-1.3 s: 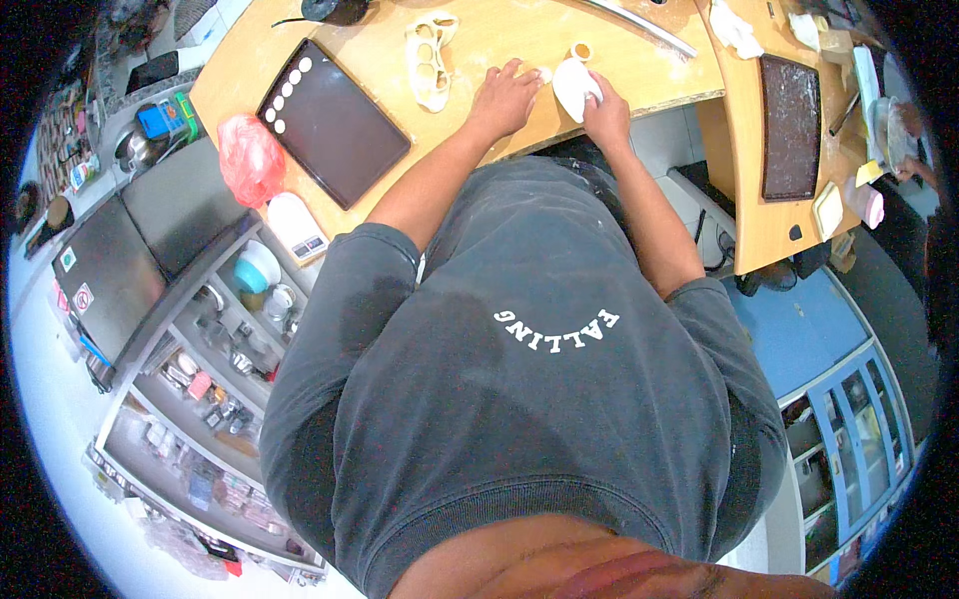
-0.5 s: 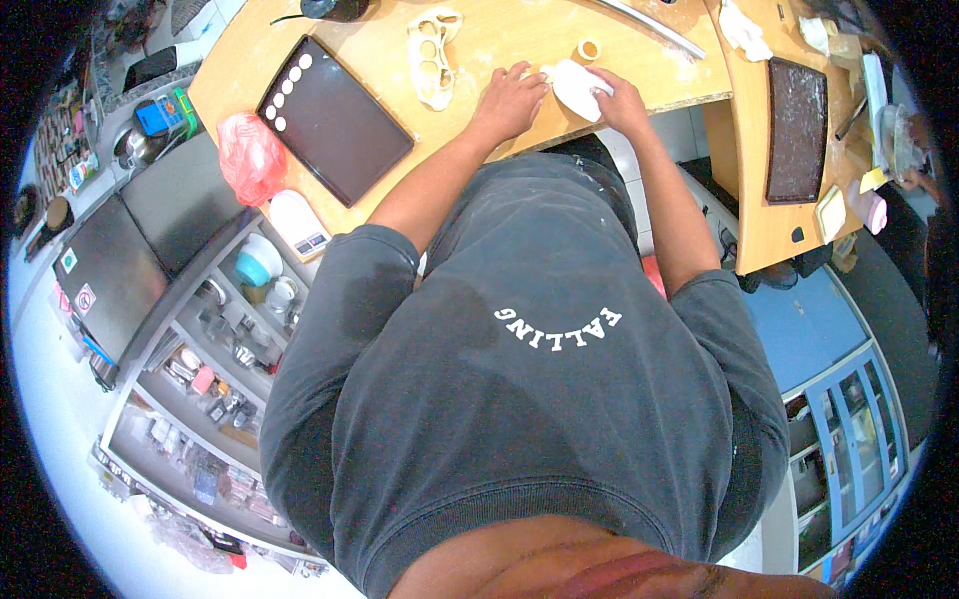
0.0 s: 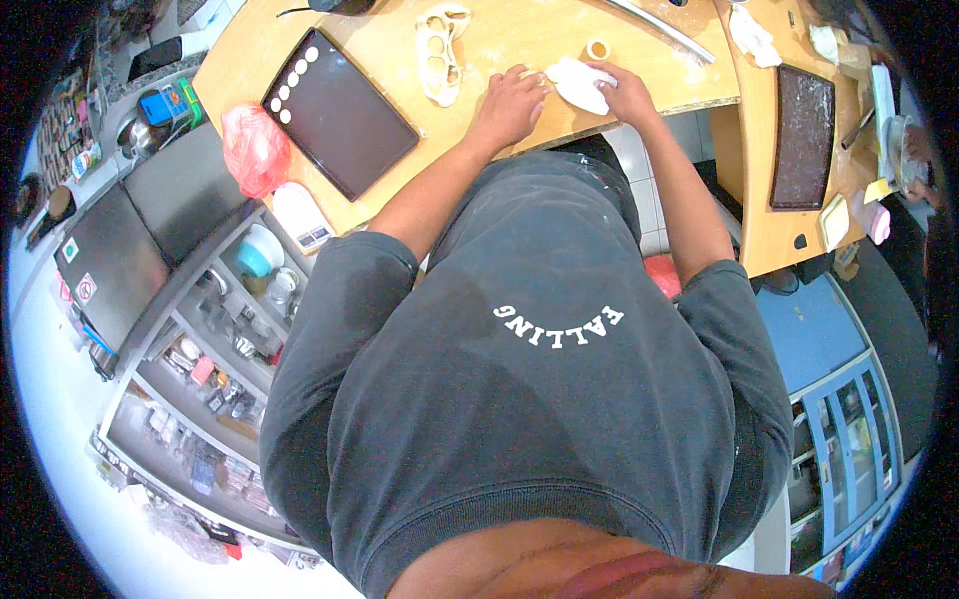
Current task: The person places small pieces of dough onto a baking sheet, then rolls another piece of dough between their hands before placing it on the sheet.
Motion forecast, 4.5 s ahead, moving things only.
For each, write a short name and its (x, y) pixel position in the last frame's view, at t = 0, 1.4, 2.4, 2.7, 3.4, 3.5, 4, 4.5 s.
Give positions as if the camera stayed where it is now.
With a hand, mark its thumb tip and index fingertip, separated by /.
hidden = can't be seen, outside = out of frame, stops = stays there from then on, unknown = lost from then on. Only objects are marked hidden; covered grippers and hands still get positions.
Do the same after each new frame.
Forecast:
white plastic dough scraper: (581, 85) (571, 89) (553, 96) (551, 109) (582, 83) (579, 81) (560, 80) (539, 77)
small round dough disc: (553, 72) (553, 72) (524, 76) (522, 92) hidden hidden hidden hidden
left hand: (539, 106)/(550, 90) (516, 116)/(519, 99) (523, 114)/(529, 96) (520, 108)/(521, 90) (532, 90)/(532, 67) (532, 90)/(530, 68) (532, 95)/(530, 77) (521, 96)/(518, 79)
right hand: (601, 83)/(594, 66) (588, 82)/(582, 70) (570, 85)/(570, 76) (567, 99)/(566, 92) (603, 82)/(605, 73) (600, 81)/(602, 71) (583, 79)/(583, 70) (560, 75)/(557, 72)

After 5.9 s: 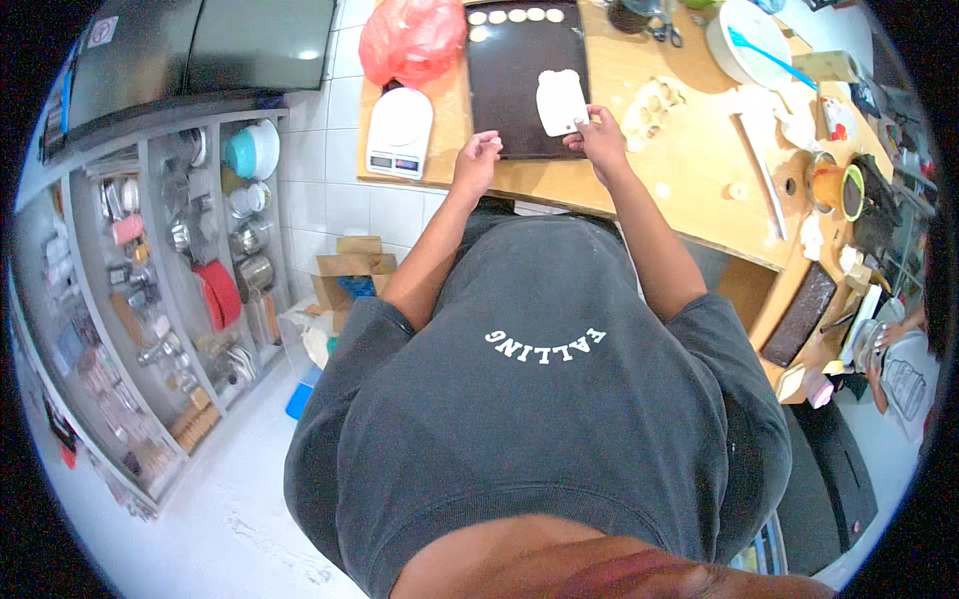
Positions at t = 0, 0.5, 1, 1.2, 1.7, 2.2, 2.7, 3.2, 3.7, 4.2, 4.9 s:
white plastic dough scraper: (560, 105) (514, 52) (518, 46) (521, 45) (535, 54) (520, 65) (524, 58) (520, 63) (524, 61) (571, 60) (581, 95)
small round dough disc: (548, 78) (498, 34) stops
small round dough disc: (568, 76) (517, 33) stops
left hand: (494, 139)/(495, 134) (433, 119)/(437, 115) (436, 107)/(438, 104) (434, 105)/(436, 101) (439, 109)/(441, 105) (446, 112)/(447, 107) (441, 127)/(443, 120) (427, 124)/(428, 116) (429, 126)/(431, 118) (446, 117)/(445, 110) (488, 23)/(486, 15)
right hand: (575, 116)/(578, 109) (528, 60)/(531, 57) (534, 45)/(540, 45) (537, 46)/(542, 44) (550, 52)/(554, 52) (539, 68)/(543, 61) (541, 64)/(547, 57) (535, 69)/(541, 63) (538, 69)/(544, 64) (583, 69)/(590, 64) (601, 104)/(601, 95)

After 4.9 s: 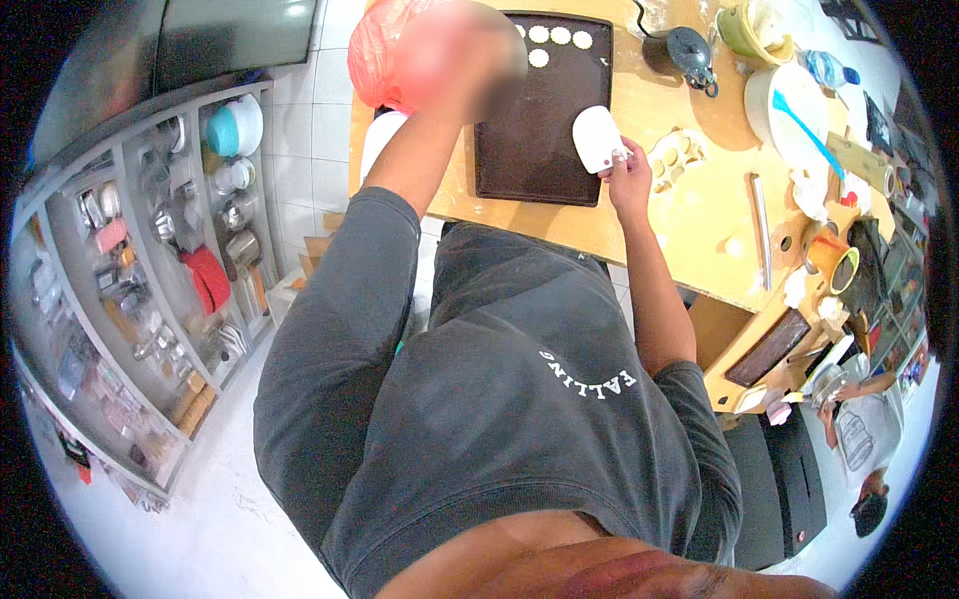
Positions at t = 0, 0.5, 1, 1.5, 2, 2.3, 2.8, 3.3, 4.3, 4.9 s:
left hand: (504, 40)/(502, 28) (494, 40)/(493, 25) (512, 42)/(504, 27) (516, 42)/(505, 25) (516, 42)/(502, 25) (533, 45)/(523, 23) (541, 45)/(531, 27) (538, 40)/(526, 26) (535, 43)/(526, 27) (562, 47)/(556, 27)

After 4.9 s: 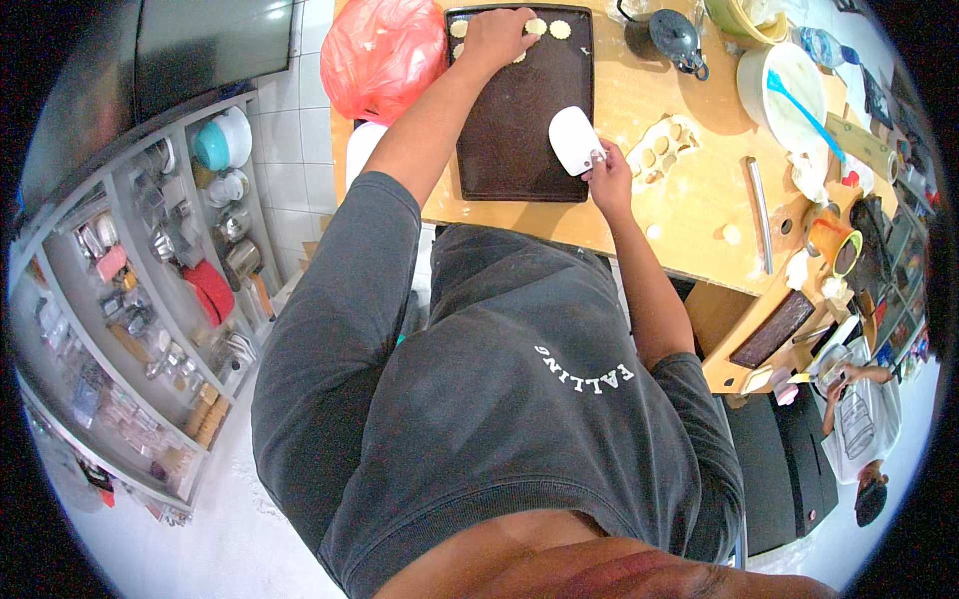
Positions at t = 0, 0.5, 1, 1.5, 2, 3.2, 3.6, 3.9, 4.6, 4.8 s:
small round dough disc: (518, 57) (518, 57) (518, 57) (518, 57) (518, 57) (518, 57) (518, 57) (525, 53) (581, 40) (582, 37)
left hand: (538, 37)/(532, 17) (537, 37)/(531, 16) (550, 37)/(543, 11) (562, 40)/(557, 19) (560, 39)/(554, 18) (498, 66)/(491, 43) (511, 63)/(504, 39) (527, 62)/(520, 43) (580, 50)/(577, 34) (582, 45)/(577, 30)

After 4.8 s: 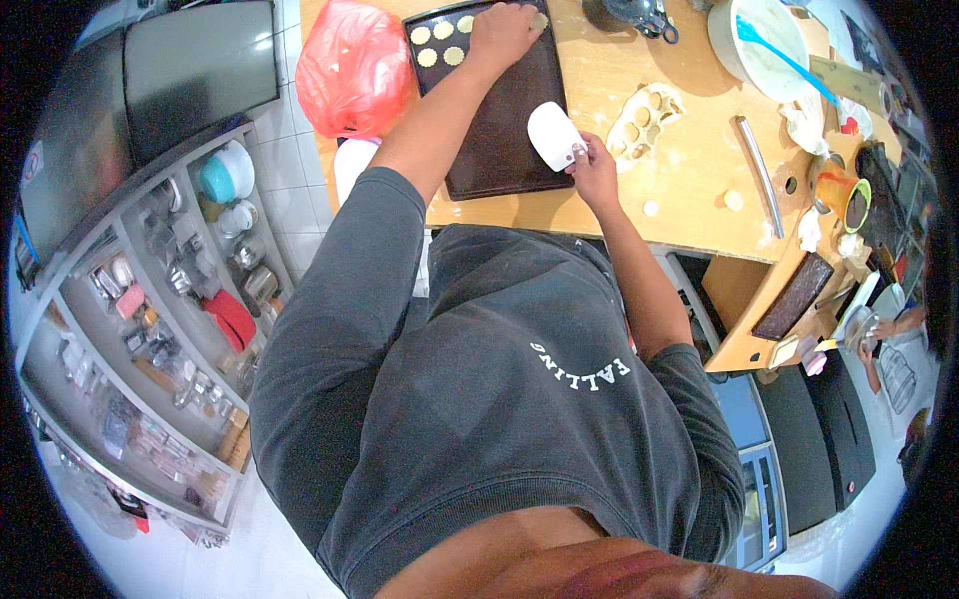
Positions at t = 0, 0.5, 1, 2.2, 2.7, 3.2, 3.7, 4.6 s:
white plastic dough scraper: (554, 135) (554, 136) (556, 138) (585, 193) (595, 176) (585, 170) stops
left hand: (543, 29)/(535, 15) (540, 25)/(534, 6) (543, 25)/(534, 4) (482, 135)/(468, 127) (469, 62)/(445, 65) (464, 61)/(447, 65) (462, 60)/(447, 62) (462, 68)/(439, 61)
right hand: (577, 146)/(574, 138) (577, 147)/(574, 138) (578, 150)/(576, 140) (603, 208)/(603, 201) (618, 190)/(615, 181) (609, 182)/(606, 174) (603, 185)/(601, 176) (601, 188)/(598, 180)

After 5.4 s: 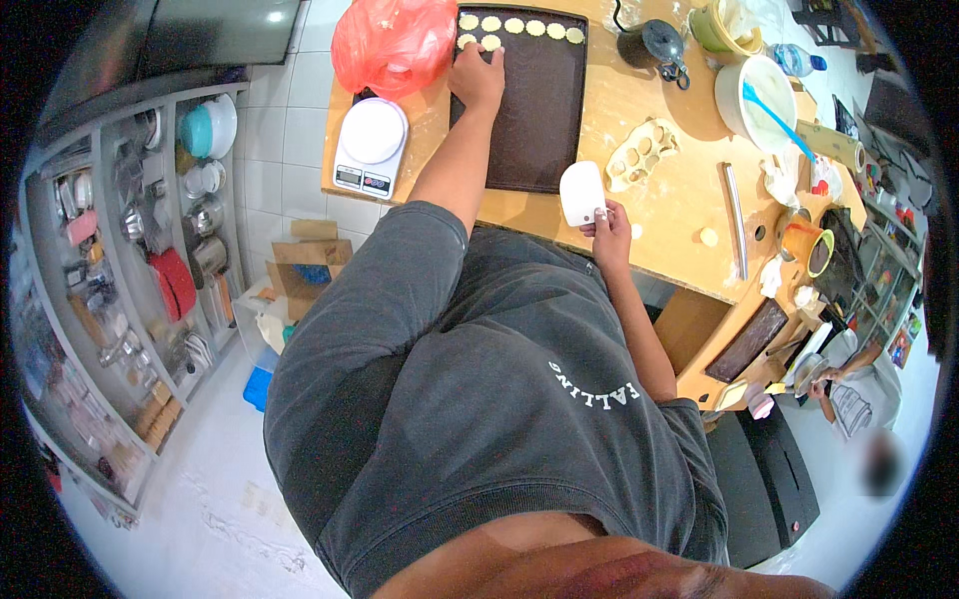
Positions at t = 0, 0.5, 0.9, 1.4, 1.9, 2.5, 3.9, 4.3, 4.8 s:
white plastic dough scraper: (581, 193) (583, 198) (587, 200) (643, 201) (654, 240) (646, 239) (598, 198) (559, 162) (560, 155)
small round dough disc: (637, 232) (637, 232) (637, 232) (637, 232) (637, 232) (634, 236) (556, 184) (483, 135) (505, 94)
left hand: (500, 53)/(479, 52) (498, 51)/(479, 50) (497, 66)/(483, 66) (565, 203)/(561, 191) (619, 235)/(619, 218) (618, 236)/(623, 224) (556, 177)/(548, 170) (486, 134)/(480, 132) (503, 95)/(496, 76)
right hand: (598, 210)/(598, 203) (600, 215)/(599, 208) (602, 218)/(601, 212) (658, 215)/(657, 205) (672, 242)/(670, 232) (664, 238)/(660, 227) (621, 204)/(616, 191) (580, 170)/(577, 158) (584, 164)/(582, 153)

